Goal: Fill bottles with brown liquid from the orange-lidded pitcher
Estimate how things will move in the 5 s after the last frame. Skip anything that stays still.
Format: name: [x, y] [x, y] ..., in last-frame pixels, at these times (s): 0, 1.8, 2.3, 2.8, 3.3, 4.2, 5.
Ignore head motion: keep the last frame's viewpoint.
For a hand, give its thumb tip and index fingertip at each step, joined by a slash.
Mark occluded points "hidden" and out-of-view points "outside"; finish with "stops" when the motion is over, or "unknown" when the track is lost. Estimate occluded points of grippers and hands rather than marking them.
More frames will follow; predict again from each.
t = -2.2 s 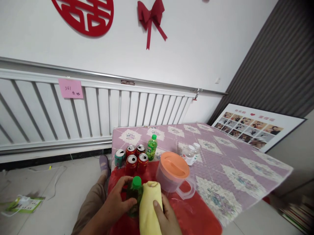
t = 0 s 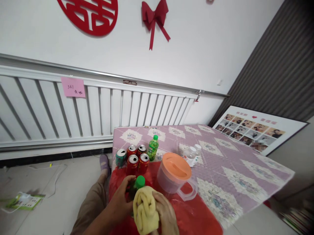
green-capped plastic bottle: [136, 189] [137, 195] [137, 195] [137, 195] [136, 196] [134, 192] [135, 194]
folded yellow cloth: [146, 210] [163, 207] [154, 208] [157, 204] [161, 206] [153, 203] [151, 207]
left hand: [140, 200]/[138, 179] [133, 204]/[137, 179] [134, 202]/[136, 179] [136, 203]/[137, 180] [130, 203]/[138, 175] [135, 197]/[134, 177] [135, 196]/[134, 178]
right hand: [152, 215]/[150, 200] [167, 209]/[168, 191] [156, 200]/[155, 188] [163, 189]/[158, 181] [167, 192]/[164, 186] [160, 188]/[156, 182] [157, 195]/[153, 188]

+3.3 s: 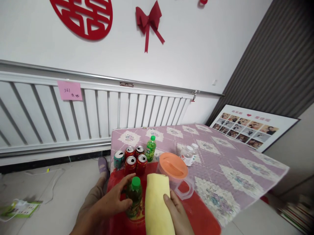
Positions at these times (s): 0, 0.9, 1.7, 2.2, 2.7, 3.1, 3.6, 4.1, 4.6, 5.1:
folded yellow cloth: [158, 205] [150, 202] [148, 206] [152, 204] [154, 208] [148, 209] [147, 205] [154, 207] [157, 205] [136, 170]
left hand: [127, 203]/[135, 175] [133, 198]/[132, 178] [132, 197]/[131, 178] [133, 198]/[132, 176] [131, 197]/[136, 176] [132, 196]/[134, 176] [131, 195]/[131, 178] [131, 198]/[136, 177] [136, 199]/[136, 177] [139, 196]/[138, 176]
right hand: [164, 190]/[161, 186] [156, 187]/[153, 182] [154, 194]/[150, 188] [159, 189]/[156, 183] [160, 198]/[157, 194] [154, 199]/[151, 194] [154, 193]/[152, 185] [161, 196]/[159, 191] [164, 196]/[165, 186] [149, 182]/[141, 166]

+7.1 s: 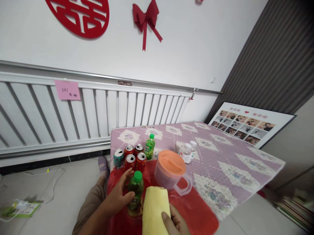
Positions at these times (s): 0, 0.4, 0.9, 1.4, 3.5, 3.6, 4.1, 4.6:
folded yellow cloth: [156, 211] [149, 210] [150, 208] [156, 207] [150, 207] [151, 206] [149, 207] [151, 201]
left hand: [133, 193]/[132, 169] [134, 202]/[134, 176] [134, 205]/[137, 179] [133, 209]/[136, 179] [137, 204]/[133, 183] unknown
right hand: [164, 208]/[157, 200] [156, 206]/[156, 196] [159, 206]/[157, 197] [164, 204]/[161, 197] [157, 203]/[157, 195] [158, 202]/[158, 195] [155, 202]/[156, 194] [159, 198]/[158, 192]

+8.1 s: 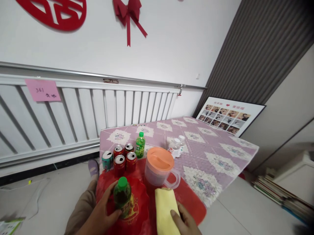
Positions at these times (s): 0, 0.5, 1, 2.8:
folded yellow cloth: [166, 211] [171, 218] [162, 206] [164, 200]
left hand: [116, 209]/[118, 182] [122, 205]/[119, 183] [124, 203]/[118, 181] unknown
right hand: [171, 206]/[167, 198] [178, 207]/[175, 204] [164, 218]/[161, 198] unknown

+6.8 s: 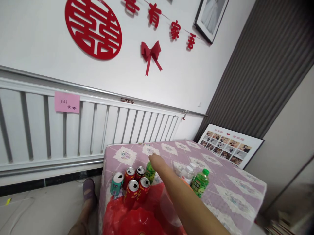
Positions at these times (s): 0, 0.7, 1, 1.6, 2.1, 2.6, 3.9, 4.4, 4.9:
green-capped plastic bottle: [150, 172] [151, 225] outside outside outside [146, 233] stops
right hand: [147, 162]/[148, 158] [179, 224]/[177, 209] outside/[172, 218] outside/[162, 219] [156, 229]/[154, 217] [154, 226]/[159, 207] [153, 230]/[159, 206] [156, 227]/[154, 213] [154, 229]/[153, 214]

